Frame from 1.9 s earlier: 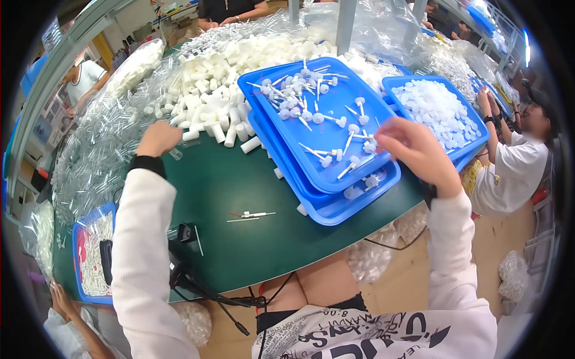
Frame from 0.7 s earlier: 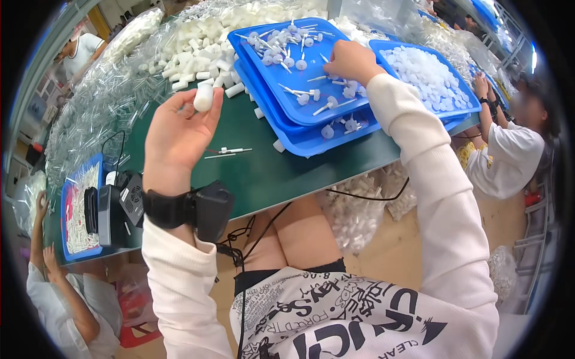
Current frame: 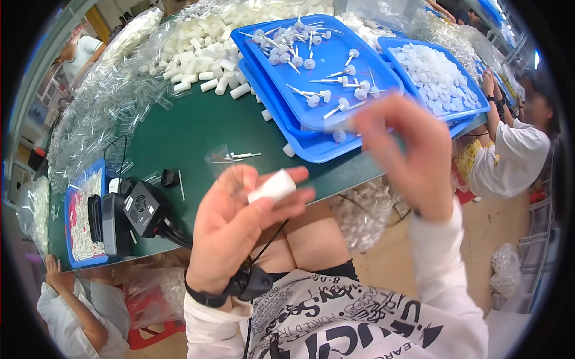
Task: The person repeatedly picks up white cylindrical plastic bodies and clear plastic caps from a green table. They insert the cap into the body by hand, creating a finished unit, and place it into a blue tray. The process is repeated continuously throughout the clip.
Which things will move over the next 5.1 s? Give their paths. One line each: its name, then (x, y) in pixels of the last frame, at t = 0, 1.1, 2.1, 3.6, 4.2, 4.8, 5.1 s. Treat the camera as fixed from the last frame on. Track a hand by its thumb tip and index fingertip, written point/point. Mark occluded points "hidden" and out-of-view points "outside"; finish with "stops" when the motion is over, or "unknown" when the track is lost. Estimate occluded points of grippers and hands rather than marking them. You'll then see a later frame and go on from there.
white cylindrical body: (273, 188) (335, 236) (352, 234) (326, 249) (330, 253) (323, 260) (311, 234)
clear plastic tube: (241, 195) (304, 247) (319, 237) (322, 250) (328, 254) (323, 260) (311, 236)
translucent cap with white stem: (352, 124) (364, 231) (371, 230) (341, 246) (349, 241) (340, 253) (318, 226)
left hand: (269, 201)/(258, 189) (329, 250)/(295, 252) (329, 245)/(305, 232) (331, 255)/(314, 240) (333, 257)/(335, 266) (330, 268)/(325, 259) (316, 238)/(324, 232)
right hand: (363, 132)/(360, 120) (350, 251)/(369, 220) (360, 242)/(371, 227) (344, 255)/(343, 236) (353, 264)/(352, 234) (340, 268)/(342, 251) (346, 217)/(347, 201)

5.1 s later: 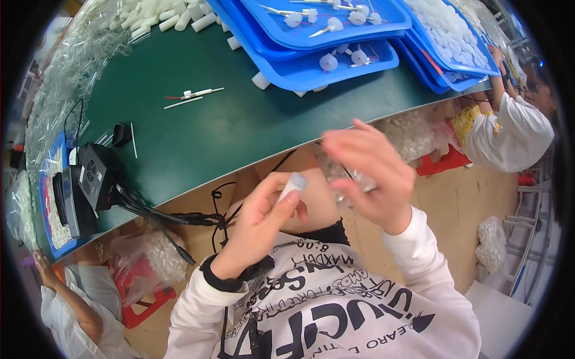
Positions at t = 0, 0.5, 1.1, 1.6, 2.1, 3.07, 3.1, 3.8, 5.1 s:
white cylindrical body: (290, 191) (281, 181) (288, 181) (284, 188) (284, 185) (292, 187) (292, 187) (299, 200) hidden
clear plastic tube: (289, 193) (281, 183) (288, 184) (287, 194) (285, 188) (292, 188) (292, 188) (296, 202) hidden
translucent cap with white stem: (298, 180) (278, 169) (282, 169) (275, 170) (281, 172) (288, 176) (288, 176) (322, 193) hidden
left hand: (296, 197)/(306, 187) (267, 178)/(284, 166) (269, 177)/(295, 176) (271, 167)/(280, 185) (272, 191)/(286, 181) (278, 193)/(294, 174) (277, 193)/(294, 174) (303, 210)/(280, 199) (374, 216)/(364, 200)
right hand: (336, 169)/(337, 147) (278, 193)/(272, 193) (291, 180)/(282, 208) (296, 171)/(281, 205) (290, 183)/(276, 208) (288, 191)/(282, 194) (288, 192)/(282, 195) (319, 195)/(302, 182) (394, 144)/(402, 142)

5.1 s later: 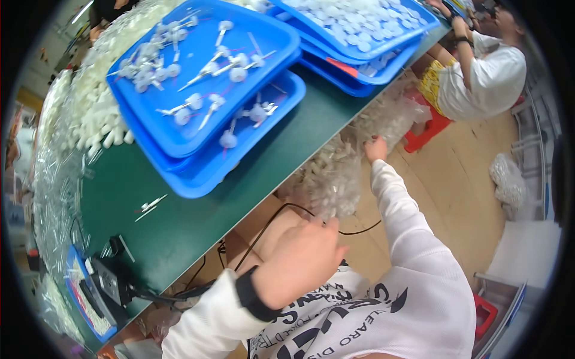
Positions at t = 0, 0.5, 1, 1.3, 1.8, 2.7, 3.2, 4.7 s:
clear plastic bag of assembled units: (328, 180) (332, 176) (327, 181) (328, 173) (330, 169) (326, 170) (321, 172) (240, 269)
left hand: (338, 250)/(326, 235) (304, 195)/(301, 175) (290, 204)/(287, 204) (295, 206)/(291, 201) (290, 207)/(283, 201) (304, 209)/(297, 207) (334, 206)/(326, 190) (97, 163)/(92, 161)
right hand: (366, 143)/(374, 137) (341, 138)/(342, 122) (328, 141)/(330, 134) (342, 125)/(344, 124) (342, 123)/(347, 128) (334, 112)/(337, 109) (329, 114)/(330, 99) (193, 106)/(196, 90)

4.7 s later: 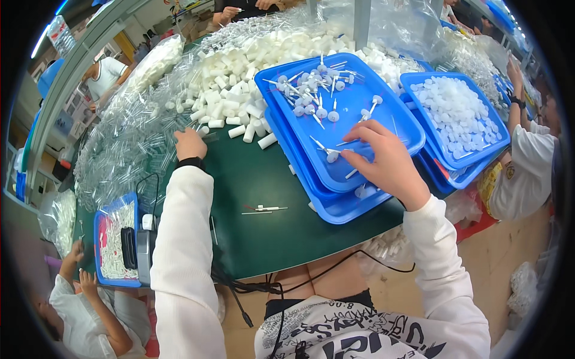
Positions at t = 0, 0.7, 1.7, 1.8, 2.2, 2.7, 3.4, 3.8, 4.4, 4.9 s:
white cylindrical body: hidden hidden (313, 250) (316, 257) (330, 258) (326, 257) (337, 266) (332, 274) (367, 256) (347, 268)
clear plastic tube: hidden hidden (290, 267) (291, 269) hidden hidden (307, 289) (305, 288) (303, 264) (311, 280)
translucent cap with white stem: hidden hidden (340, 103) (372, 145) (402, 253) (373, 247) (355, 253) (356, 270) (388, 255) (371, 265)
left hand: (197, 139)/(192, 134) (236, 133)/(235, 125) (308, 262)/(307, 237) (312, 270)/(309, 245) (329, 274)/(321, 252) (318, 264)/(322, 247) (330, 274)/(330, 258) (333, 282)/(332, 261) (318, 271)/(305, 229) (328, 284)/(324, 262)
right hand: (348, 154)/(352, 143) (397, 108)/(392, 100) (354, 118)/(347, 96) (367, 174)/(370, 134) (380, 258)/(403, 234) (368, 254)/(377, 232) (357, 261)/(365, 255) (355, 280)/(356, 263) (375, 263)/(376, 239) (361, 271)/(354, 258)

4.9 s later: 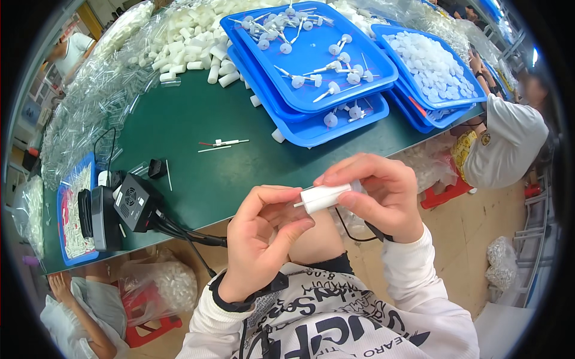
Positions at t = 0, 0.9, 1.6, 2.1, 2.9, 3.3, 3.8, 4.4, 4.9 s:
white cylindrical body: (325, 197) (311, 215) (318, 227) (304, 231) (283, 224) (283, 220) (287, 227) stops
clear plastic tube: (280, 218) (301, 220) (301, 228) (302, 233) (284, 226) (284, 221) (287, 228) stops
translucent cap with white stem: (356, 188) (329, 208) (325, 224) (320, 218) (276, 211) (278, 211) (284, 219) (283, 218) (279, 216)
left hand: (302, 223)/(295, 193) (312, 225)/(309, 201) (306, 229)/(318, 214) (313, 239)/(310, 213) (272, 217)/(284, 211) (270, 218)/(284, 214) (273, 221)/(284, 212) (274, 225)/(287, 214) (269, 220)/(285, 211)
right hand: (343, 197)/(333, 180) (339, 220)/(333, 200) (330, 229)/(325, 215) (329, 227)/(320, 208) (309, 222)/(300, 230) (282, 232)/(278, 241) (280, 235)/(281, 244) (284, 235)/(293, 227) (280, 234)/(290, 220)

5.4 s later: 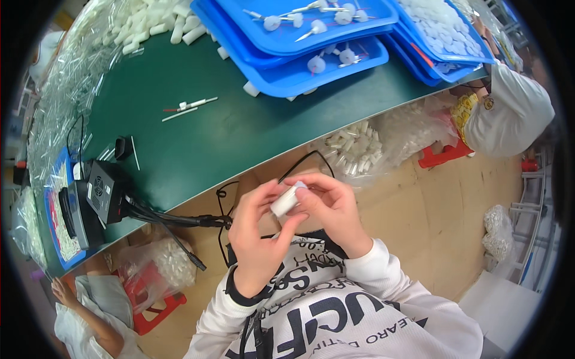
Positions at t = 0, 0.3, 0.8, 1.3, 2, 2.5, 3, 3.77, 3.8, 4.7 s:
white cylindrical body: (287, 201) (302, 212) (316, 238) (304, 235) (319, 187) hidden hidden hidden hidden hidden
clear plastic tube: (285, 203) (300, 213) (313, 238) (301, 237) (317, 189) hidden hidden hidden hidden hidden
translucent cap with white stem: (300, 188) (327, 207) (346, 225) (328, 224) (328, 177) hidden hidden hidden hidden hidden
clear plastic tube: hidden hidden hidden hidden hidden hidden hidden (103, 19) (100, 37) hidden
left hand: (295, 214)/(274, 184) (300, 223)/(272, 213) (314, 248)/(289, 242) (304, 243)/(280, 231) (311, 208)/(310, 195) (149, 58)/(141, 51) (152, 32)/(137, 33) (143, 29)/(113, 30) (153, 39)/(117, 39) (141, 193)/(126, 203)
right hand: (298, 195)/(291, 180) (322, 222)/(325, 194) (329, 244)/(347, 212) (318, 239)/(335, 214) (324, 190)/(325, 171) (360, 143)/(361, 136) (369, 163)/(371, 157) outside outside (105, 249)/(105, 229)

